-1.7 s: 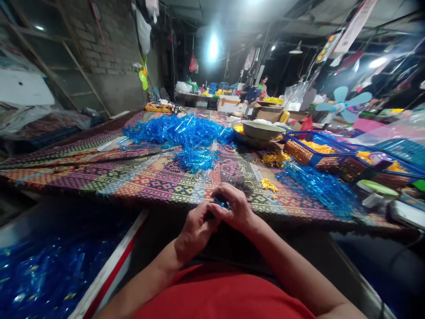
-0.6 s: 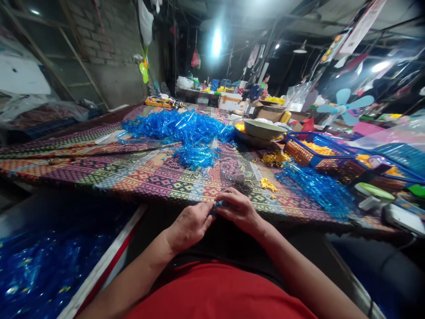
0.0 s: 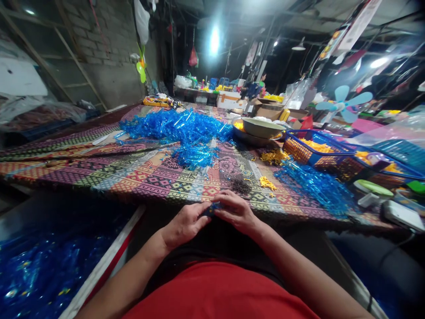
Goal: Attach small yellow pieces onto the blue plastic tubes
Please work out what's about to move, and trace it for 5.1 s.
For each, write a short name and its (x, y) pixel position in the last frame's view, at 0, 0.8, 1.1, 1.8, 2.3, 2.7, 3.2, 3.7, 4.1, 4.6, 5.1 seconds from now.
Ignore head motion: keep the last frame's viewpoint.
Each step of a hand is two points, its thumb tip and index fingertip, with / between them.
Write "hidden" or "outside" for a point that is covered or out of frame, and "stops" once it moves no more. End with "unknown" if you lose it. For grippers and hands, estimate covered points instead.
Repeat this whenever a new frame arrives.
translucent blue tube half: hidden hidden hidden hidden hidden hidden hidden (202, 173) (197, 189) (195, 189) (190, 190)
left hand: (207, 218)/(216, 207) (217, 214)/(222, 205) (216, 222)/(223, 217) (86, 212)/(80, 218) (191, 149)/(190, 147) (194, 157)/(193, 155) (209, 164)/(210, 166) (198, 177)/(208, 173) (186, 182)/(189, 176) (192, 182)/(192, 177) (194, 186)/(191, 177)
right hand: (218, 210)/(214, 201) (221, 210)/(215, 197) (220, 213)/(215, 208) (221, 193)/(219, 190) (218, 197)/(215, 196) (218, 198)/(216, 197) (219, 195)/(216, 196) (221, 194)/(217, 194) (262, 187)/(259, 185) (270, 193)/(268, 195) (276, 197)/(267, 195)

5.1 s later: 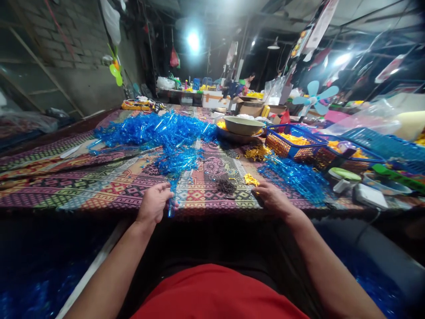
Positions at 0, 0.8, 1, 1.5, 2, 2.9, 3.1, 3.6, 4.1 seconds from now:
translucent blue tube half: (171, 198) (185, 214) (197, 209) (201, 219) (201, 225) (182, 214) (179, 205) stops
small yellow plastic piece: hidden hidden hidden (209, 203) (203, 211) hidden hidden hidden hidden
left hand: (174, 193)/(172, 184) (190, 208)/(192, 200) (198, 216)/(203, 208) (208, 215)/(209, 214) (208, 218)/(209, 217) (186, 196)/(187, 205) (183, 189)/(183, 197) stops
right hand: (260, 194)/(252, 192) (247, 191)/(246, 191) (218, 199)/(215, 198) (211, 204)/(210, 204) (208, 209)/(205, 212) (242, 191)/(241, 195) (230, 188)/(230, 193) (219, 189)/(221, 192) (218, 191)/(218, 193)

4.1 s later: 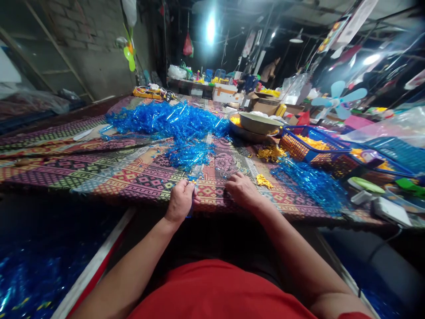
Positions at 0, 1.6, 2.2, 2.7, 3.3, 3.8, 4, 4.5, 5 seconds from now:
translucent blue tube half: (191, 198) (204, 204) (204, 204) (208, 204) (210, 205) (210, 207) (207, 207) (210, 204) (213, 205)
left hand: (195, 183)/(195, 191) (204, 204)/(207, 211) (205, 204)/(207, 208) (211, 205)/(210, 214) (211, 209)/(214, 215) (212, 210)/(214, 214) (209, 211)/(212, 215) (210, 209)/(213, 212) (215, 209)/(216, 214)
right hand: (230, 189)/(230, 191) (212, 201)/(212, 204) (211, 201)/(210, 201) (218, 203)/(211, 203) (219, 203)/(213, 202) (220, 203)/(213, 203) (217, 205)/(210, 204) (217, 207)/(212, 210) (222, 210)/(215, 210)

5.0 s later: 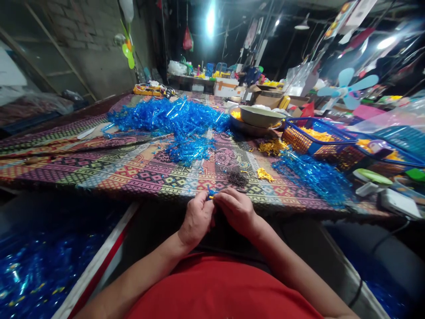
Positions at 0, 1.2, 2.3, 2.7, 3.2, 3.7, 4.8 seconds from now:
translucent blue tube half: (211, 198) (199, 208) (183, 209) (183, 210) (189, 206) (200, 209) (203, 198)
small yellow plastic piece: (211, 198) (202, 189) (184, 191) (184, 191) (192, 190) (204, 196) (207, 195)
translucent blue tube half: hidden hidden (208, 186) (205, 184) (206, 193) (212, 199) (210, 196)
left hand: (213, 201)/(215, 206) (202, 191)/(207, 198) (186, 194)/(187, 197) (186, 195)/(187, 197) (194, 197)/(196, 192) (206, 201)/(208, 192) (209, 203)/(213, 191)
right hand: (220, 202)/(213, 202) (230, 187)/(224, 184) (213, 193)/(213, 190) (206, 187)/(205, 183) (208, 191)/(204, 180) (215, 196)/(212, 185) (208, 199)/(215, 202)

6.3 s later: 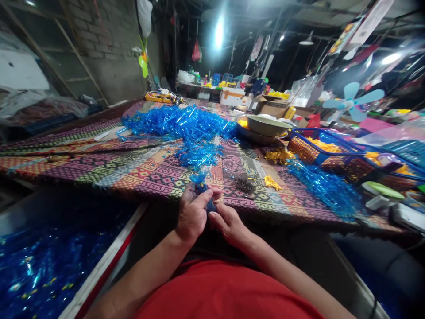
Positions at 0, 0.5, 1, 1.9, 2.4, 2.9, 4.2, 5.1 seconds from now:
translucent blue tube half: (203, 193) (209, 199) (224, 205) (217, 212) (218, 212) (209, 202) (221, 207) (228, 204)
translucent blue tube half: (206, 191) (213, 197) (228, 204) (220, 209) (221, 210) (210, 199) (225, 205) (228, 200)
left hand: (213, 189)/(212, 186) (218, 206)/(214, 201) (223, 218)/(224, 213) (220, 221)/(223, 213) (219, 219)/(222, 217) (202, 206)/(202, 196) (225, 209)/(226, 203) (216, 205)/(221, 205)
right hand: (211, 211)/(214, 222) (218, 220)/(213, 210) (213, 216)/(215, 197) (226, 217)/(219, 198) (222, 214)/(217, 205) (231, 201)/(228, 188) (231, 209)/(225, 194) (244, 189)/(240, 186)

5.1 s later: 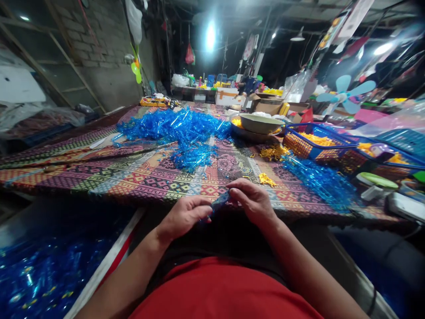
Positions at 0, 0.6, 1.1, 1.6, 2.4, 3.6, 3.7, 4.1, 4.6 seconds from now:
translucent blue tube half: (218, 204) (201, 199) (224, 205) hidden hidden hidden hidden hidden hidden
translucent blue tube half: (218, 200) (204, 196) (226, 203) hidden hidden hidden hidden hidden hidden
translucent blue tube half: hidden hidden hidden hidden hidden (210, 180) (209, 184) (200, 191) (200, 190)
left hand: (207, 206)/(213, 205) (214, 204)/(214, 196) (222, 220)/(223, 222) unknown
right hand: (232, 188)/(230, 186) (221, 204)/(218, 204) (209, 211)/(211, 200) (216, 198)/(213, 185) (222, 195)/(220, 192) (218, 194)/(215, 190) (215, 199)/(212, 195) (264, 186)/(262, 185) (266, 183)/(263, 185)

